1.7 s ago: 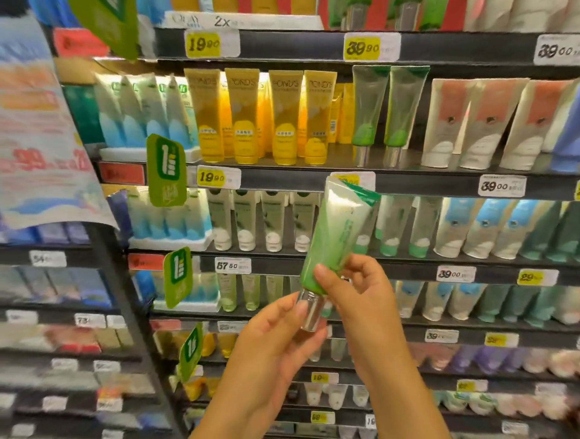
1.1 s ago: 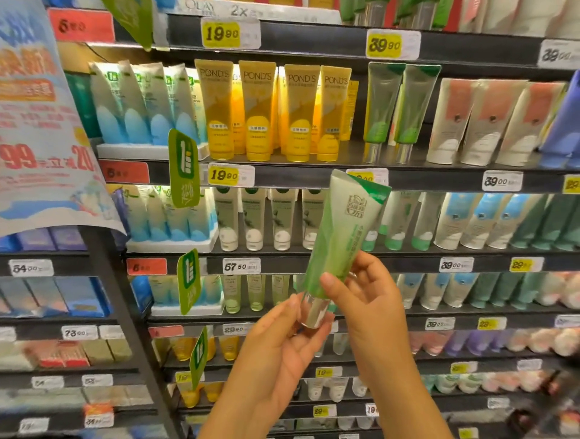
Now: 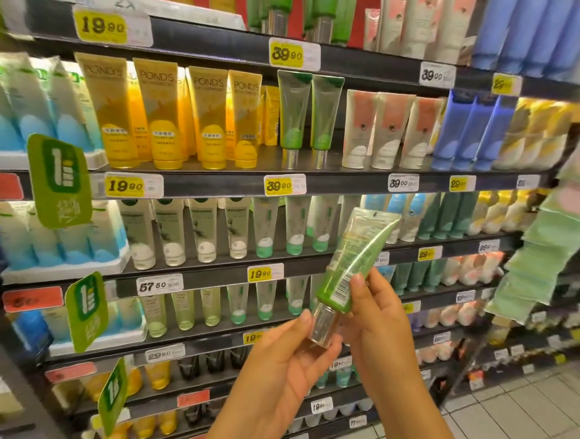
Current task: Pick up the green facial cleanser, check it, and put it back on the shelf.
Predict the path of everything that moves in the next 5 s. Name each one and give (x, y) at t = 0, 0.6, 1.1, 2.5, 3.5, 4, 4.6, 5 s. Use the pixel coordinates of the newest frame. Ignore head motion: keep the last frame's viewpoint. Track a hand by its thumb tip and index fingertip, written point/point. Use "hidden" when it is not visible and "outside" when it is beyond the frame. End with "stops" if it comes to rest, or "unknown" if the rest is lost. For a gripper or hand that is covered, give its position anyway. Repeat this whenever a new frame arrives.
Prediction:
green facial cleanser tube with silver cap: (352, 270) (364, 265) (368, 266) (367, 270) (357, 276) (354, 295) (323, 311) (312, 295)
left hand: (318, 321)/(339, 322) (335, 326)/(346, 320) (345, 324)/(356, 321) (335, 320)/(329, 300) (347, 331)/(332, 303) (363, 334)/(364, 322) (320, 361)/(330, 346) (300, 348)/(300, 315)
right hand: (348, 277)/(332, 262) (365, 270)/(355, 251) (373, 271)/(364, 256) (367, 273)/(354, 258) (368, 276)/(352, 253) (361, 278)/(343, 273) (333, 295)/(317, 292) (306, 294)/(319, 269)

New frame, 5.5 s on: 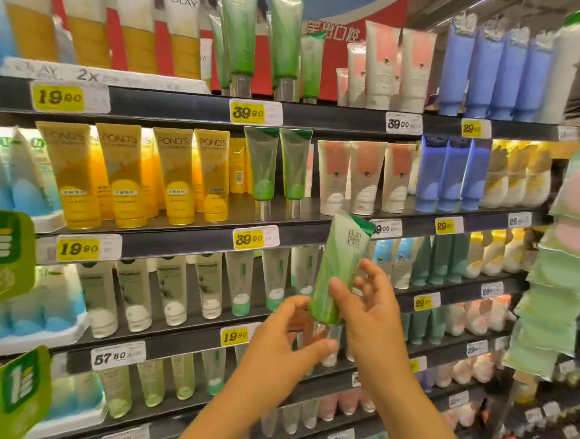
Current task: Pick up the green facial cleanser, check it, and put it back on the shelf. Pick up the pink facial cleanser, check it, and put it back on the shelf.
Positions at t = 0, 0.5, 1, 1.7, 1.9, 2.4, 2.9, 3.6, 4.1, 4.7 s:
green facial cleanser tube with silver cap: (336, 277) (402, 168) (379, 83) (335, 55) (331, 56) (325, 59) (326, 74) stops
pink and white facial cleanser tube: (382, 65) (382, 65) (382, 65) (378, 76) (376, 76) (378, 72) (412, 49) (385, 206) (380, 267) (333, 307)
left hand: (342, 344)/(329, 306) (410, 217)/(397, 198) (388, 129)/(382, 112) (341, 90)/(335, 80) (341, 91)/(333, 78) (341, 92)/(326, 87) (361, 91)/(356, 77) (377, 231)/(372, 229) (371, 295)/(373, 289) (316, 351)/(331, 341)
right hand: (331, 282)/(351, 259) (398, 175)/(417, 149) (407, 87)/(405, 76) (367, 89)/(379, 74) (363, 88)/(378, 77) (365, 83)/(377, 69) (404, 78)/(409, 49) (388, 229)/(382, 203) (388, 271)/(374, 256) (342, 306)/(327, 290)

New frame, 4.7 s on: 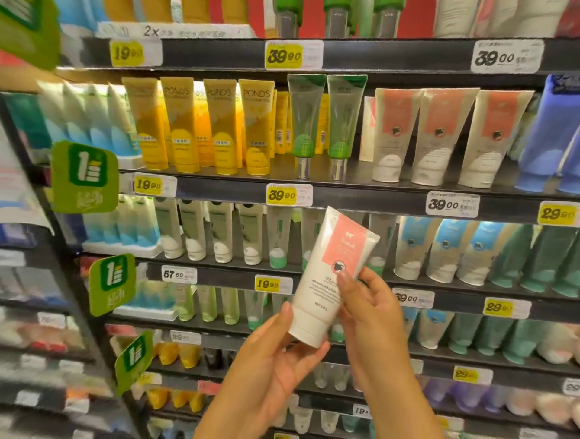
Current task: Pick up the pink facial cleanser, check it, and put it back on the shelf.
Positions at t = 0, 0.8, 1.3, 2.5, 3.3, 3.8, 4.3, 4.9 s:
pink and white facial cleanser tube: (332, 276) (261, 334) (249, 362) (245, 402) (251, 424) (252, 424) (252, 432) (256, 425)
left hand: (296, 312)/(321, 309) (231, 367)/(277, 366) (225, 399)/(261, 377) outside outside/(245, 413) outside outside outside/(234, 424)
right hand: (339, 277)/(338, 259) (265, 341)/(293, 318) (238, 367)/(259, 327) (279, 389)/(272, 354) (256, 400)/(266, 378) (297, 390)/(273, 358) (301, 382)/(272, 362) (286, 407)/(266, 383)

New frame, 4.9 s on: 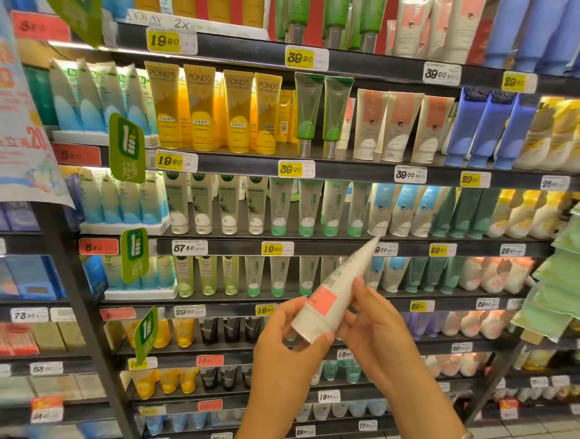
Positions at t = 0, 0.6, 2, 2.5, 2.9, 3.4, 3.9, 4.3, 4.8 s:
pink and white facial cleanser tube: (336, 291) (342, 298) (373, 223) (434, 125) (460, 59) (441, 6) (423, 23) (422, 25) (423, 30)
pink and white facial cleanser tube: (463, 30) (463, 30) (463, 30) (463, 30) (463, 30) (463, 30) (461, 30) (461, 29) (481, 13)
left hand: (332, 336)/(315, 302) (336, 334)/(322, 300) (372, 243)/(373, 245) (438, 155)/(428, 141) (480, 92)/(458, 73) (458, 31)/(442, 22) (437, 44)/(423, 38) (435, 49)/(418, 36) (439, 32)/(430, 15)
right hand: (352, 280)/(330, 276) (364, 285)/(334, 275) (384, 217)/(372, 214) (448, 131)/(436, 119) (462, 73)/(473, 52) (486, 23)/(491, 8) (449, 39)/(460, 27) (445, 39)/(457, 31) (463, 29)/(475, 14)

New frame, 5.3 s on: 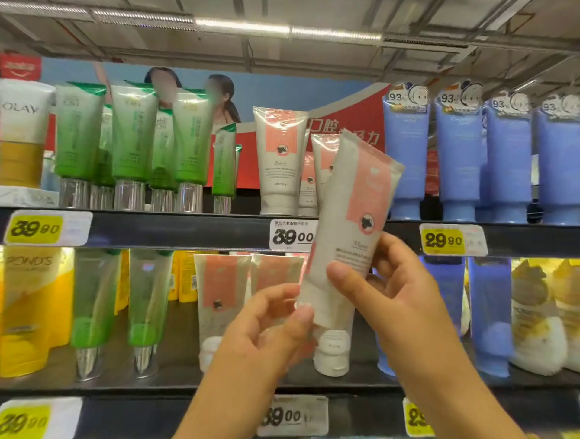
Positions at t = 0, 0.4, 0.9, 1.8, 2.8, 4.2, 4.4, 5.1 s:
pink and white facial cleanser tube: (349, 231) (362, 401) outside hidden hidden hidden hidden hidden
left hand: (333, 329)/(316, 289) outside outside unknown
right hand: (320, 280)/(340, 232) outside/(347, 393) outside unknown

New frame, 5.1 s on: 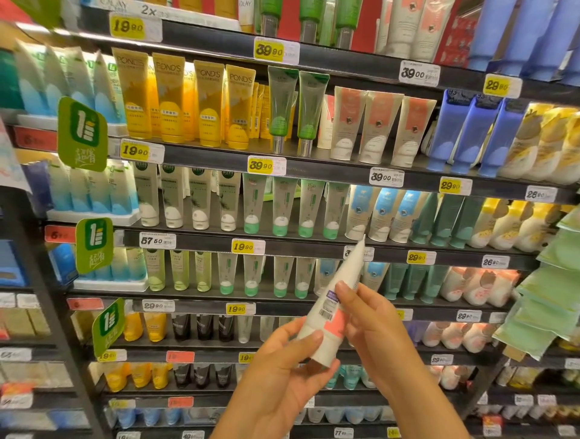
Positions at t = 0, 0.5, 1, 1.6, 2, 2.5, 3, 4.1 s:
pink and white facial cleanser tube: (335, 305) (348, 296) (344, 294) (336, 292) (332, 299) (325, 298) (339, 300) (466, 193)
left hand: (329, 346)/(329, 325) (327, 331)/(348, 328) (331, 351)/(327, 321) (327, 350)/(310, 307) (313, 338)/(308, 301) (314, 341)/(300, 301) (328, 331)/(331, 328) (471, 236)/(442, 218)
right hand: (336, 290)/(321, 287) (363, 283)/(337, 270) (358, 289)/(340, 276) (353, 286)/(336, 266) (347, 293)/(333, 280) (348, 291)/(332, 274) (349, 291)/(340, 277) (481, 193)/(462, 185)

